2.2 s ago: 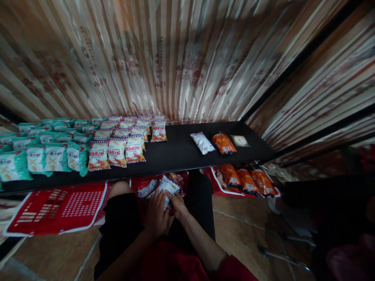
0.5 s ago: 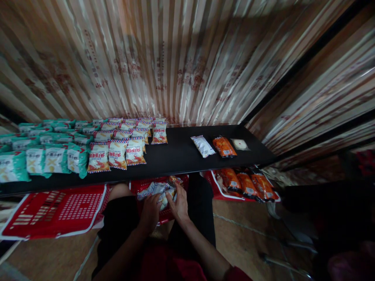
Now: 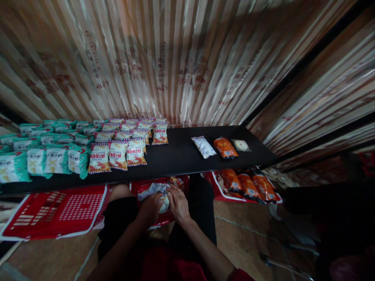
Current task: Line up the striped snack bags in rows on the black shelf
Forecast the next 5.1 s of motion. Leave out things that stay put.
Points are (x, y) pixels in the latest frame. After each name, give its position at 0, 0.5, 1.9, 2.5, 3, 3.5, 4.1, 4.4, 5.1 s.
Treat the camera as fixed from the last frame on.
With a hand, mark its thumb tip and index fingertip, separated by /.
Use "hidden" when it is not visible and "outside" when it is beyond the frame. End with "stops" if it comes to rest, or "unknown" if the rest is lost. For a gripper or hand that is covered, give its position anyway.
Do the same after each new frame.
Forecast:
cream snack bag with striped edges: (163, 202) (161, 205) (166, 195) (167, 195) (165, 194) (162, 190) (165, 188) (165, 188) (162, 185)
left hand: (161, 202)/(166, 199) (160, 197)/(161, 203) (162, 193)/(161, 190) (168, 200)/(166, 193) (163, 197)/(163, 193) (159, 191)/(159, 188) (162, 192)/(161, 186) (165, 195)/(162, 186) (160, 190)/(159, 184)
right hand: (169, 193)/(166, 189) (162, 203)/(160, 194) (172, 188)/(168, 191) (174, 185)/(169, 189) (174, 185)/(167, 188) (168, 188)/(162, 186) (172, 185)/(166, 188) (173, 186)/(168, 187) (169, 185)/(164, 184)

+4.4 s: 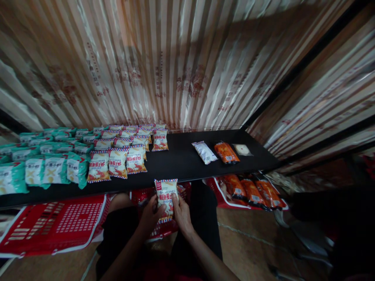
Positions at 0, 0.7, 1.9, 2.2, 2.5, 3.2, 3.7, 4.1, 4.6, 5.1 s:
cream snack bag with striped edges: (166, 197) (162, 195) (160, 193) (162, 193) (162, 191) (160, 183) (160, 176) (161, 171) (164, 166) (164, 161)
left hand: (166, 205)/(162, 195) (161, 200)/(159, 193) (159, 199)/(157, 191) (159, 197)/(157, 190) (160, 196)/(159, 192) (158, 189)/(157, 185) (158, 181)/(156, 176) (158, 175)/(156, 171) (160, 171)/(159, 167) (160, 166)/(158, 162)
right hand: (174, 195)/(169, 195) (170, 195)/(164, 193) (166, 199)/(162, 193) (167, 198)/(163, 193) (166, 197)/(163, 192) (163, 189)/(163, 183) (164, 180)/(164, 176) (165, 176)/(165, 172) (168, 171)/(168, 168) (169, 165)/(169, 162)

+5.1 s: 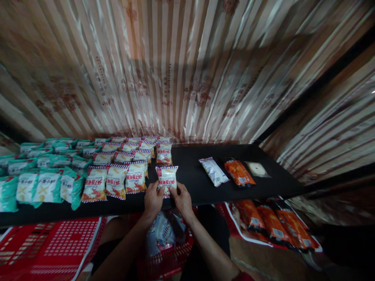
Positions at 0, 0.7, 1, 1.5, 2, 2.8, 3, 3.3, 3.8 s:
cream snack bag with striped edges: (167, 180) (167, 172) (168, 169) (166, 165) stops
left hand: (162, 187)/(160, 181) (161, 180)/(160, 174) (161, 179)/(159, 171) (160, 174)/(159, 166) (161, 172)/(159, 165) (164, 179)/(164, 168) stops
right hand: (172, 187)/(172, 182) (171, 178)/(172, 174) (171, 175)/(171, 171) (169, 170)/(170, 166) stops

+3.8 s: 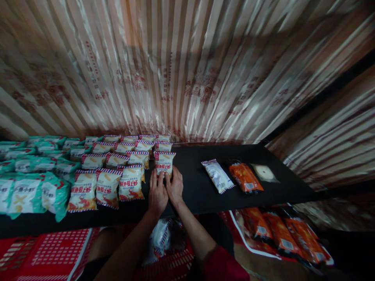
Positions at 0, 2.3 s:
left hand: (162, 184)/(163, 172) (152, 268)/(157, 261)
right hand: (168, 173)/(171, 166) (168, 252)/(163, 245)

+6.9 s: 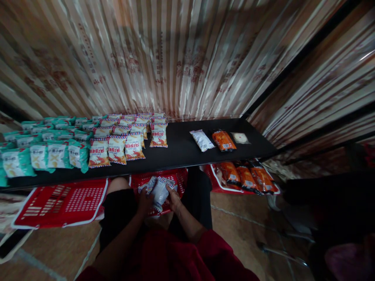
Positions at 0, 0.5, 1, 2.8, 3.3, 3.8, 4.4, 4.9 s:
cream snack bag with striped edges: (161, 194) (162, 192) (160, 193) (158, 194) (163, 193) (164, 191) (159, 184) (157, 174)
left hand: (152, 194)/(149, 187) (158, 201)/(158, 192) (160, 206)/(157, 189) unknown
right hand: (166, 185)/(167, 189) (165, 184)/(167, 190) (166, 184)/(166, 190) (165, 188)/(169, 188) (170, 187)/(167, 187) (167, 186)/(166, 184) (162, 185)/(162, 179) (162, 172)/(159, 170)

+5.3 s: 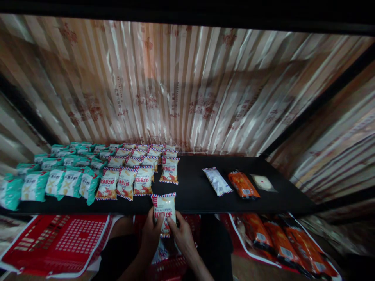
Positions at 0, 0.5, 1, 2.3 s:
cream snack bag with striped edges: (165, 212) (173, 196) (173, 188) (170, 176)
left hand: (162, 213)/(158, 206) (165, 218)/(163, 203) (168, 209)/(167, 195) (163, 195)/(168, 181)
right hand: (169, 217)/(167, 211) (177, 201)/(177, 196) (177, 192)/(176, 189) (172, 183)/(176, 175)

